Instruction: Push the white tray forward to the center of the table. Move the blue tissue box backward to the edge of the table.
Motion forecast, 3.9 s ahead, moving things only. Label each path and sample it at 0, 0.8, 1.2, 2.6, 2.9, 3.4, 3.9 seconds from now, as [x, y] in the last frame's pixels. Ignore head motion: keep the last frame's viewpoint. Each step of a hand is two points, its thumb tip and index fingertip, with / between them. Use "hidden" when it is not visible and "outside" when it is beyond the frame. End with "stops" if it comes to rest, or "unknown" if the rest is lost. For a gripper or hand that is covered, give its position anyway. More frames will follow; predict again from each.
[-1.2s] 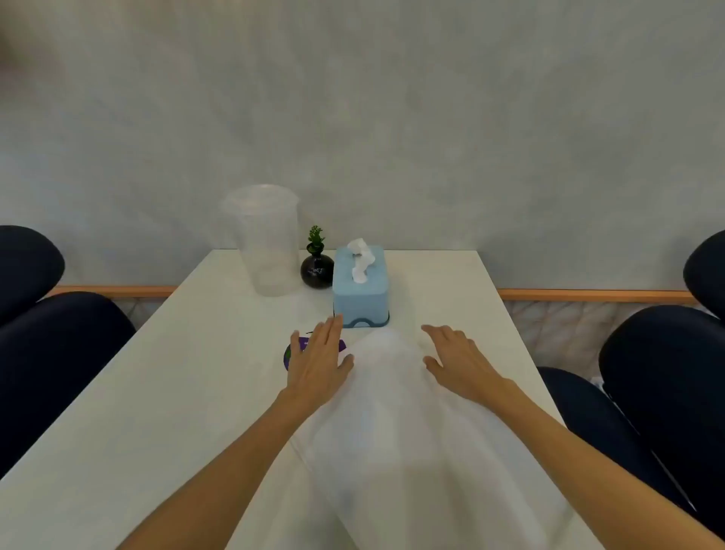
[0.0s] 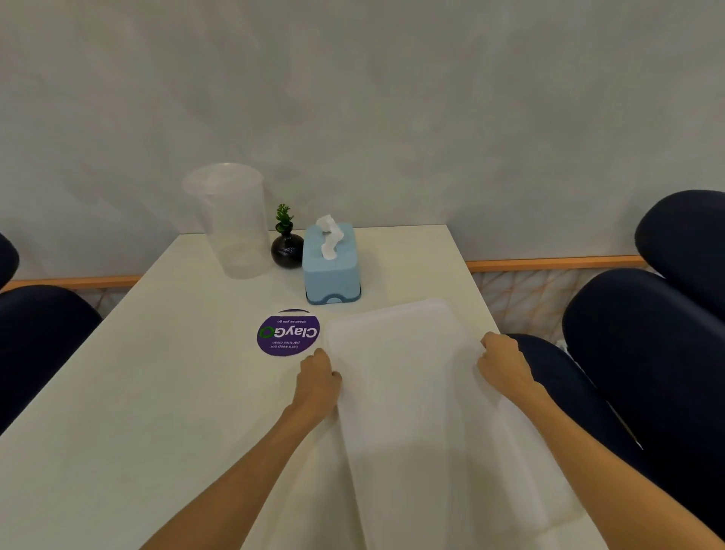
white plastic tray: [433, 420] [439, 389] [442, 391] [428, 358] stops
blue tissue box: [331, 264] [331, 264] [331, 264] [347, 256] [363, 256] [395, 232] [398, 228]
left hand: [331, 371]/[326, 368] [348, 333]/[346, 334] [347, 322]/[337, 317] [317, 264]/[306, 259] [335, 245]/[325, 245] [365, 217]/[365, 222] [369, 214]/[370, 220]
right hand: [490, 354]/[488, 356] [501, 338]/[501, 340] [493, 321]/[493, 314] [373, 223]/[382, 226] [392, 232]/[399, 233] [417, 222]/[424, 220] [419, 215]/[427, 212]

